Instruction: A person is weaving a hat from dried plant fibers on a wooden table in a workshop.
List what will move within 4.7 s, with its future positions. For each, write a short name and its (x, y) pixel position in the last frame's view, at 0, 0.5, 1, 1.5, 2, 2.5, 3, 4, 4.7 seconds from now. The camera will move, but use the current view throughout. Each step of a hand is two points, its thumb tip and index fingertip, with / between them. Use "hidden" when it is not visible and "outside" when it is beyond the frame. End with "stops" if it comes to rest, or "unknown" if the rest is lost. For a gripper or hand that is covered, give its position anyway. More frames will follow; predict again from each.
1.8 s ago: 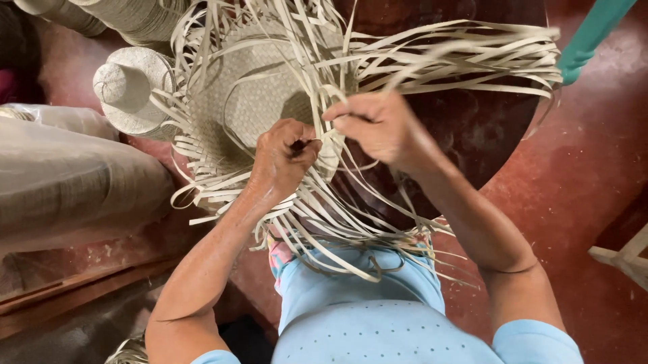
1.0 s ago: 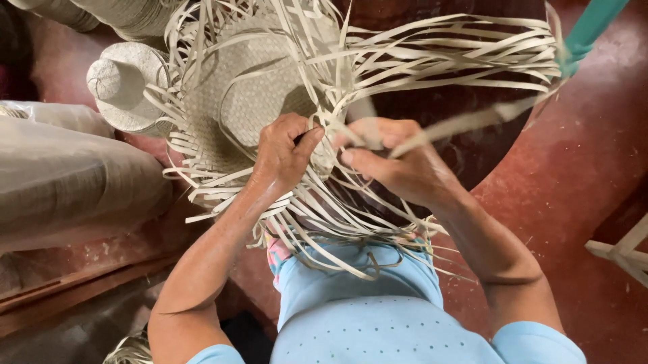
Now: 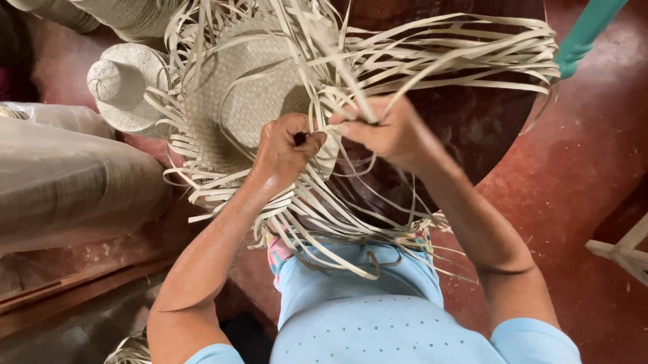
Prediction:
left hand: (324, 138)/(308, 147) (321, 124)/(308, 146) (327, 131)/(312, 144) (328, 135)/(311, 146) (326, 125)/(312, 143) (333, 122)/(302, 136) (328, 117)/(317, 132) (333, 123)/(324, 117) (322, 106)/(317, 103)
right hand: (340, 131)/(332, 121) (337, 152)/(338, 150) (345, 143)/(342, 141) (356, 122)/(346, 113) (337, 129)/(337, 120) (425, 216)/(380, 211) (359, 175)/(351, 178) (347, 183)/(345, 180) (333, 129)/(334, 119)

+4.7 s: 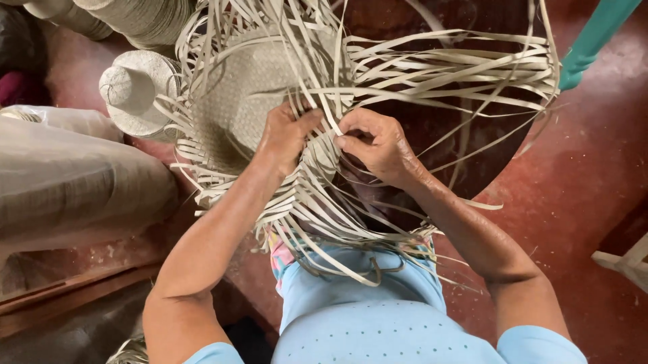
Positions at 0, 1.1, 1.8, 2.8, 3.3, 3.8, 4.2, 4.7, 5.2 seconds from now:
left hand: (325, 114)/(321, 111) (81, 132)/(11, 164) (314, 138)/(310, 144) (303, 141)/(315, 140) (313, 150)/(309, 150) (315, 141)/(321, 140) (315, 135)/(318, 145) (315, 141)/(319, 138) (318, 137)/(307, 151)
right hand: (336, 136)/(337, 126) (343, 130)/(344, 126) (321, 147)/(326, 154) (318, 132)/(314, 129) (320, 123)/(316, 131) (332, 156)/(330, 157) (334, 159)/(352, 172) (339, 150)/(333, 149) (339, 117)/(322, 113)

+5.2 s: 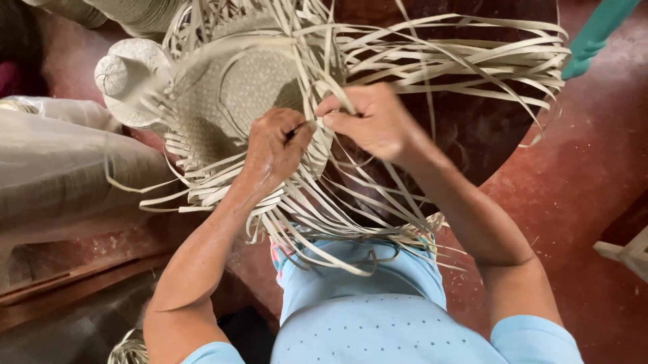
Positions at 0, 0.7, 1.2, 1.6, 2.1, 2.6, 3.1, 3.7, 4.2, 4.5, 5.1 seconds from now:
left hand: (308, 129)/(297, 145) (312, 122)/(302, 136) (312, 126)/(305, 138) (316, 138)/(301, 147) (315, 127)/(303, 142) (317, 120)/(305, 134) (320, 123)/(302, 135) (322, 127)/(307, 136) (320, 121)/(305, 136) (326, 124)/(306, 137) (328, 112)/(308, 133)
right hand: (328, 110)/(310, 106) (324, 164)/(329, 157) (331, 138)/(330, 138) (347, 103)/(330, 94) (325, 110)/(322, 104) (338, 139)/(337, 138) (325, 142)/(330, 141) (339, 116)/(338, 114) (329, 120)/(335, 113) (334, 152)/(339, 139) (328, 210)/(327, 160)

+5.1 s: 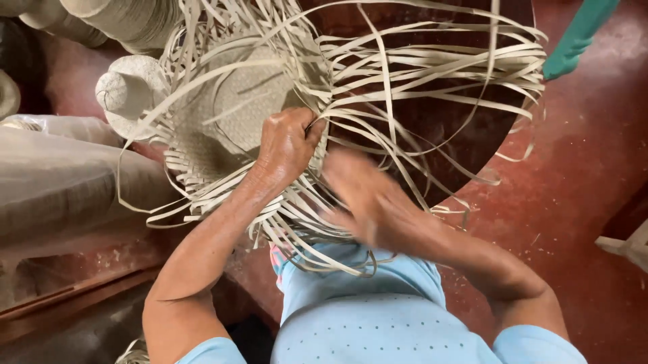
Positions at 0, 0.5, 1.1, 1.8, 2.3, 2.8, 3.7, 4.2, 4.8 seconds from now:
left hand: (320, 121)/(301, 141) (287, 85)/(298, 97) (305, 124)/(296, 118) (313, 114)/(302, 106) (317, 145)/(315, 121) (53, 226)/(45, 248) (300, 125)/(282, 129) (285, 135)/(286, 139) (285, 138)/(291, 140)
right hand: (322, 216)/(319, 167) (337, 183)/(344, 184) (333, 185)/(339, 187) (320, 134)/(320, 121) (323, 128)/(320, 122) (326, 131)/(325, 130) (304, 136)/(304, 147) (304, 140)/(302, 147) (292, 126)/(289, 121)

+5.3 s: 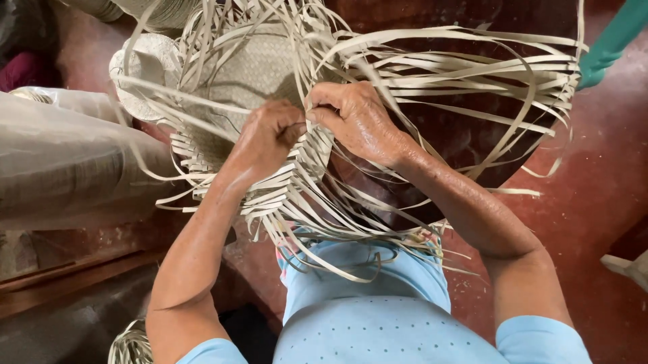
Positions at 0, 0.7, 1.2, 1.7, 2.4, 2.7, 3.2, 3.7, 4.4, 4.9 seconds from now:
left hand: (303, 130)/(308, 134) (313, 129)/(317, 132) (314, 126)/(317, 126) (316, 134)/(310, 136) (312, 128)/(318, 127) (310, 125)/(316, 123) (307, 129)/(294, 140) (316, 127)/(307, 138) (321, 123)/(312, 133) (321, 122)/(316, 132)
right hand: (313, 115)/(308, 116) (325, 141)/(315, 142) (329, 139)/(325, 136) (333, 112)/(317, 94) (319, 126)/(309, 112) (330, 146)/(326, 144) (319, 100)/(319, 95) (328, 105)/(328, 100) (340, 140)/(336, 140) (337, 146)/(335, 143)

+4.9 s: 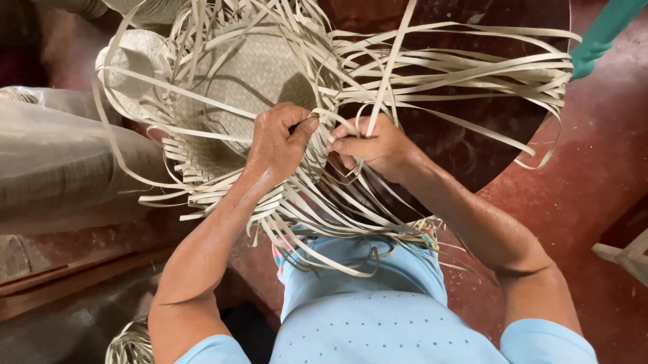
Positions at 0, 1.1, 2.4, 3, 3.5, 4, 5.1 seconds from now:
left hand: (316, 121)/(311, 131) (321, 123)/(307, 136) (323, 130)/(310, 135) (326, 116)/(320, 126) (325, 117)/(315, 128) (331, 108)/(324, 131) (282, 37)/(229, 12)
right hand: (333, 145)/(330, 143) (336, 101)/(337, 96) (342, 109)/(342, 98) (337, 102)/(335, 96) (341, 136)/(348, 130) (356, 223)/(334, 211) (356, 181)/(355, 177)

